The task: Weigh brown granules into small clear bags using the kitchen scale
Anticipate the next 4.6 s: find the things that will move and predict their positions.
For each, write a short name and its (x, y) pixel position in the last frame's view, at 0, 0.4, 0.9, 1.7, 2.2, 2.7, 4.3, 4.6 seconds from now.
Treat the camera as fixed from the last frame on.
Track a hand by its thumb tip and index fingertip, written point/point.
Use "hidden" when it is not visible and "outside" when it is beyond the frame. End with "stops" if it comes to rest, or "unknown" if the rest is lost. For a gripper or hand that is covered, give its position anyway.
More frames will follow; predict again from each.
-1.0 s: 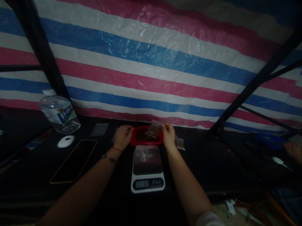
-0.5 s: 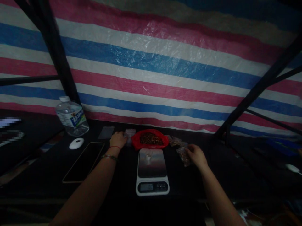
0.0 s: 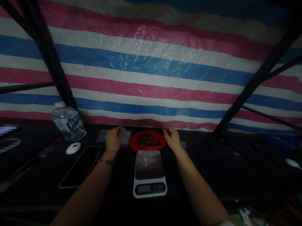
empty small clear zip bag: (124, 134) (146, 140) (147, 135) (149, 138) (146, 137) (145, 135) (142, 139) (141, 139)
small clear measuring cup: (145, 159) (145, 159) (145, 159) (145, 159) (145, 159) (145, 159) (153, 138) (153, 141)
left hand: (121, 132)/(122, 127) (143, 140)/(147, 138) (148, 146)/(149, 141) (149, 147)/(148, 145) (147, 143)/(146, 145) (149, 146)/(151, 145) (144, 143)/(145, 137) (143, 142)/(143, 138)
right hand: (164, 131)/(162, 130) (150, 143)/(149, 144) (150, 142)/(150, 144) (150, 144)/(148, 146) (154, 142)/(154, 145) (152, 143)/(147, 138) (151, 142)/(152, 135) (156, 143)/(152, 143)

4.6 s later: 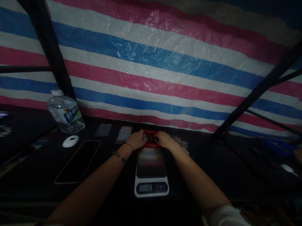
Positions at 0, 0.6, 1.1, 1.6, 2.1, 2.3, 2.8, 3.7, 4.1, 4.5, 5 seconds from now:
empty small clear zip bag: (144, 136) (144, 135) (144, 132) (143, 136) (143, 136) (141, 132) (134, 131) (134, 132) (134, 132) (134, 132) (136, 133)
small clear measuring cup: (155, 139) (152, 137) (151, 136) (153, 136) (153, 138) (154, 137) (150, 153) stops
left hand: (145, 139)/(144, 135) (147, 139)/(145, 136) (148, 133)/(147, 131) (144, 139)/(144, 136) (145, 138)/(145, 135) (142, 136)/(142, 133) (138, 133)/(136, 127) (140, 134)/(137, 129) (140, 134)/(136, 129) (140, 135)/(137, 129) (142, 136)/(139, 130)
right hand: (158, 141)/(154, 140) (150, 142)/(147, 139) (149, 141)/(146, 137) (151, 140)/(150, 134) (153, 141)/(150, 135) (153, 142)/(151, 135) (153, 161)/(148, 149) (154, 137)/(147, 136) (146, 137)/(143, 136) (147, 138)/(143, 136) (152, 164)/(147, 148)

